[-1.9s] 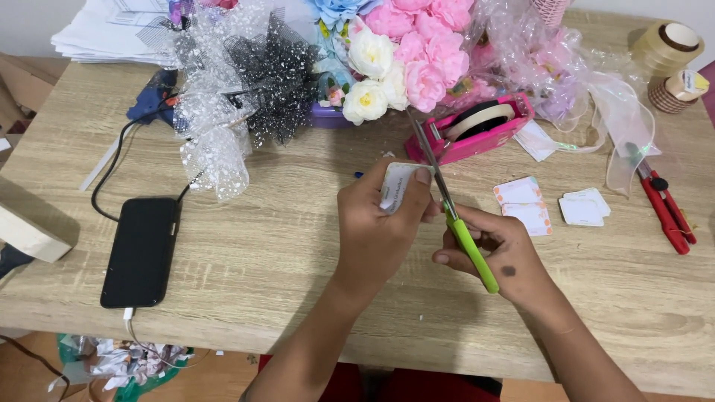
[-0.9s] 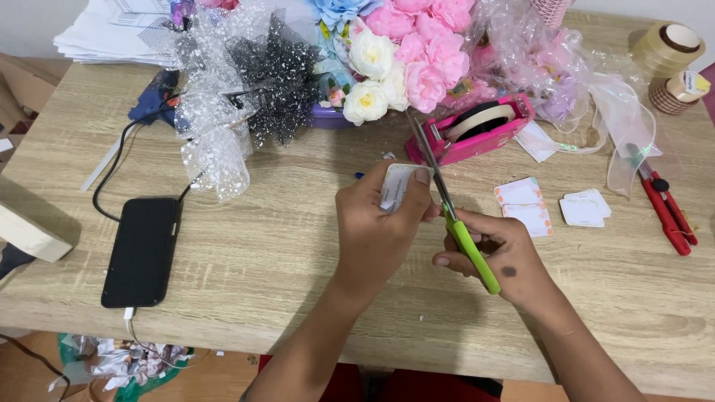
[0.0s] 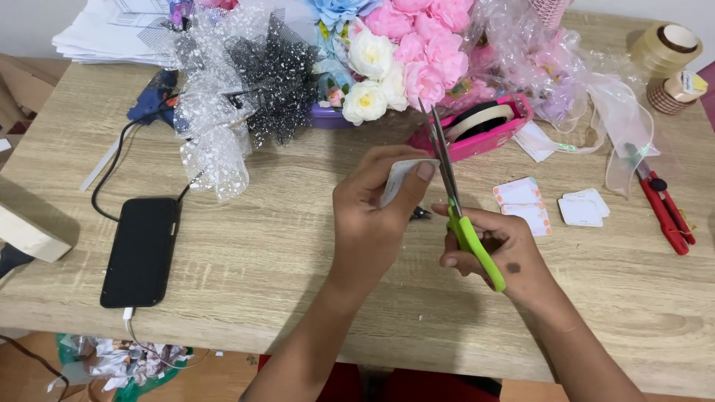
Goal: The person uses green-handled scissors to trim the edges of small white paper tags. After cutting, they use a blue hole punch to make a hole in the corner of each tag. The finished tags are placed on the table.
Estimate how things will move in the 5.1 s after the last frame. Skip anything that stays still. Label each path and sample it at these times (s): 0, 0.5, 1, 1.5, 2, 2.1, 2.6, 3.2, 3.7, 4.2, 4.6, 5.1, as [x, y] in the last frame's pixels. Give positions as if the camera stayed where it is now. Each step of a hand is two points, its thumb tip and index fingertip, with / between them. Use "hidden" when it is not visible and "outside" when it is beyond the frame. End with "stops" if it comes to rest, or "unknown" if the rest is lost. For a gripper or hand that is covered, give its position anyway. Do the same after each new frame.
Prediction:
green-handled scissors: [456, 210] [452, 212] [451, 211] [452, 211] [453, 212] [453, 212] [460, 209] [456, 210] [452, 211] [452, 209] [452, 207] [501, 182]
white tag with handwritten message: [407, 182] [415, 196] [415, 197] [414, 198] [411, 200] [411, 200] [412, 200] [393, 174] [388, 172] [390, 173] [390, 174] [412, 170]
left hand: [425, 166]/[429, 168] [426, 171]/[424, 170] [424, 172]/[423, 174] [427, 173]/[427, 176] [423, 174]/[423, 178] [421, 175]/[421, 178] [429, 181]/[429, 176] [426, 172]/[418, 166] [421, 168]/[413, 164] [423, 169]/[413, 169] [421, 168]/[414, 168] [433, 176]/[428, 160]
right hand: [438, 259]/[435, 210] [438, 260]/[434, 217] [435, 258]/[431, 218] [439, 261]/[435, 219] [439, 260]/[433, 212] [440, 262]/[435, 214] [443, 256]/[439, 211] [441, 260]/[437, 208] [439, 262]/[434, 211] [438, 260]/[432, 213] [439, 255]/[436, 216] [466, 227]/[470, 186]

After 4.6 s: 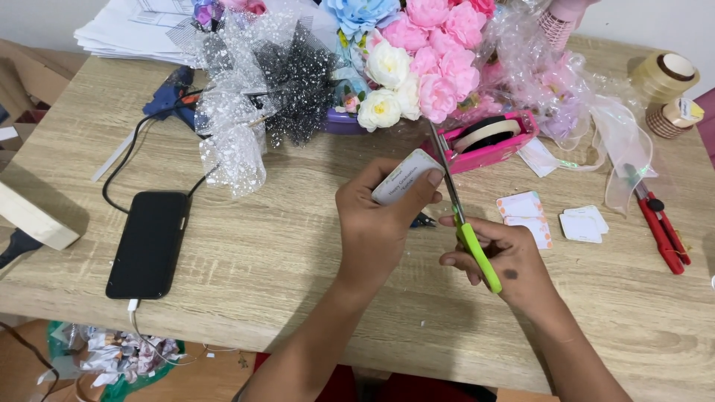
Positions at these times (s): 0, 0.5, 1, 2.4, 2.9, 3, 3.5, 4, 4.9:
green-handled scissors: [459, 216] [509, 193] [469, 197] [388, 268] stops
white tag with handwritten message: [407, 179] [428, 176] [451, 181] [391, 169] [397, 183] [399, 185] [425, 181] [414, 187] [409, 190]
left hand: [438, 174]/[430, 174] [449, 182]/[443, 167] [471, 183]/[469, 190] [379, 175]/[377, 180] [383, 183]/[385, 186] [382, 182]/[387, 182] [394, 179]/[399, 180] [395, 183]/[394, 191] [388, 183]/[380, 195]
right hand: [446, 261]/[444, 223] [473, 235]/[478, 196] [448, 228]/[473, 181] [427, 283]/[409, 254] [425, 177]/[428, 175] [422, 195]/[430, 175] [443, 177]/[449, 177] [436, 186]/[440, 184] [431, 190]/[436, 186]

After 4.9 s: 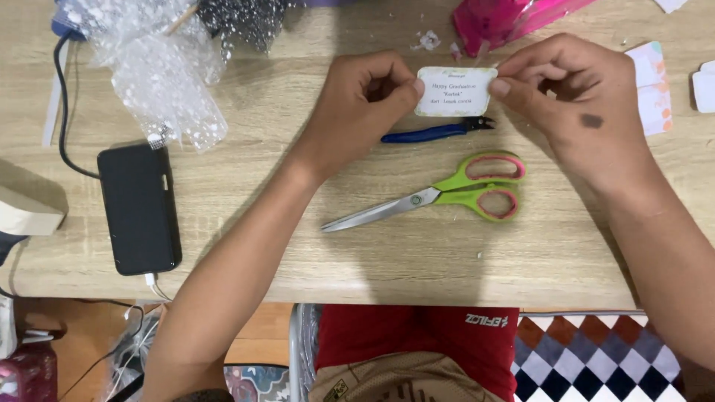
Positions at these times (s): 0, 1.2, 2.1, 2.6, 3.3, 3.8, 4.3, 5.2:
white tag with handwritten message: [455, 92] [464, 85] [481, 82] [473, 88] [482, 90] [591, 83] outside outside
left hand: [421, 85]/[410, 108] [428, 81]/[424, 107] [432, 127]/[456, 37] [435, 121]/[449, 63] [442, 122]/[456, 62] [455, 129]/[473, 54] [447, 110]/[464, 10] [449, 102]/[469, 6]
right hand: [491, 83]/[499, 76] [457, 118]/[485, 47] [463, 108]/[491, 46] [461, 117]/[483, 52] [463, 120]/[485, 53] [509, 127]/[518, 50] outside outside

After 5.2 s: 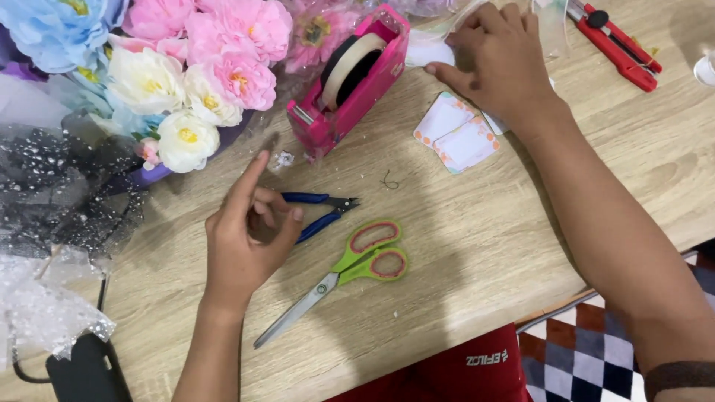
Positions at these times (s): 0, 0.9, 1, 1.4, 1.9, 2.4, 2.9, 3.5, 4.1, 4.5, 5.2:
blank white tag with pale border: hidden [422, 66] [422, 66] [422, 66] [431, 59] [439, 75] [367, 193] [360, 187] [357, 188] [348, 182] [313, 194]
blank white tag with pale border: hidden [387, 110] [323, 200] [320, 225] [315, 216] [303, 215] [300, 211] [301, 209] [300, 210] [295, 214] [294, 222]
left hand: [298, 211]/[263, 154] [290, 216]/[297, 205] [294, 217]/[321, 221] [299, 225]/[311, 247] [285, 218]/[302, 218] [271, 218]/[290, 214] [273, 218]/[290, 225] [271, 217]/[288, 225] [272, 217]/[284, 233] [269, 219]/[275, 247] [272, 221]/[275, 240]
right hand: [427, 71]/[450, 42] [424, 116]/[426, 117] [355, 194]/[350, 192] [337, 245]/[328, 216] [445, 71]/[455, 42] [459, 63]/[457, 54] [400, 170]/[398, 150] [399, 166]/[392, 133] [399, 164]/[397, 145] [390, 160]/[404, 151] [382, 149]/[374, 120]

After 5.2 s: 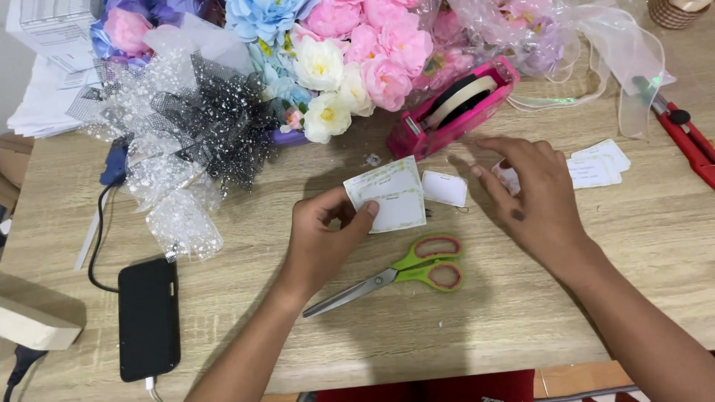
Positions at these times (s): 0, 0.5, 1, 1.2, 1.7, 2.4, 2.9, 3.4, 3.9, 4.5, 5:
blank white tag with pale border: [445, 188] [445, 188] [445, 188] [484, 194] [569, 208] [665, 223] [649, 224] stops
blank white tag with pale border: [392, 210] [434, 202] [437, 203] [447, 182] [444, 196] [550, 226] [432, 195] [427, 218] [444, 215] [446, 221] [432, 224]
blank white tag with pale border: hidden hidden [374, 172] [371, 172] [374, 175] [414, 213] [386, 185] [407, 192] [417, 189] [412, 194] [404, 199]
blank white tag with pale border: hidden hidden hidden hidden hidden hidden [379, 169] [386, 171] [367, 157] [371, 162] [395, 175]
blank white tag with pale border: hidden hidden hidden hidden hidden [400, 184] [359, 155] [361, 158] [342, 148] [348, 149] [373, 160]
left hand: [374, 204]/[371, 221] [382, 204]/[379, 216] [368, 188]/[375, 199] [360, 189]/[368, 197] [367, 188]/[372, 196] [396, 222]/[390, 230] [374, 195]/[361, 208] [378, 190]/[368, 198] [362, 174]/[352, 195] [359, 185]/[349, 198] [375, 200]/[373, 201]
right hand: [478, 172]/[478, 147] [454, 211]/[456, 194] [445, 197]/[441, 188] [464, 179]/[463, 173] [463, 198]/[456, 191] [583, 234]/[580, 231] [443, 200]/[449, 190] [430, 206]/[428, 195] [439, 197]/[436, 193] [441, 195]/[433, 194] [434, 200]/[426, 195]

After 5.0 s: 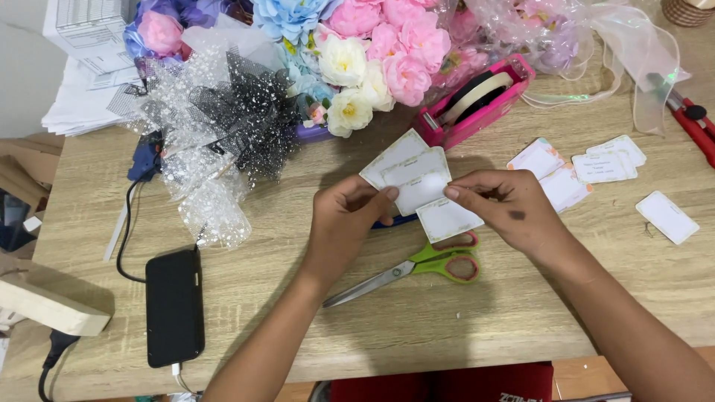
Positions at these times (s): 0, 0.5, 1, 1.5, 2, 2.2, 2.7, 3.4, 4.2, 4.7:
blue-handled punch pliers: [395, 221] [395, 221] [395, 221] [395, 221] [395, 221] [395, 221] [395, 221] [443, 202] [457, 195] [440, 212]
blank white tag with pale border: [450, 217] [455, 210] [454, 212] [454, 212] [454, 212] [457, 203] [464, 183] [475, 170] stops
blank white tag with pale border: [423, 192] [426, 187] [439, 168] [431, 181] [417, 178] [399, 199] [372, 191] [366, 189] [365, 223] [375, 207]
blank white tag with pale border: [414, 170] [381, 163] [332, 212] [328, 194] [323, 176] stops
blank white tag with pale border: [391, 156] [364, 142] [330, 186] [378, 182] [365, 167] stops
left hand: [396, 192]/[394, 193] [353, 178]/[354, 164] [309, 185]/[302, 163] [373, 191]/[376, 188] [419, 219]/[405, 201] [399, 201]/[401, 232] [372, 195]/[374, 226] [375, 206]/[376, 198] [381, 226]/[372, 229] [377, 216]/[378, 207]
right hand: [453, 193]/[445, 189] [461, 190]/[453, 187] [468, 172]/[464, 169] [463, 178]/[455, 177] [452, 180]/[445, 181] [427, 206]/[421, 215] [472, 206]/[457, 176] [451, 199]/[451, 175] [477, 176]/[451, 175] [451, 202]/[433, 190]

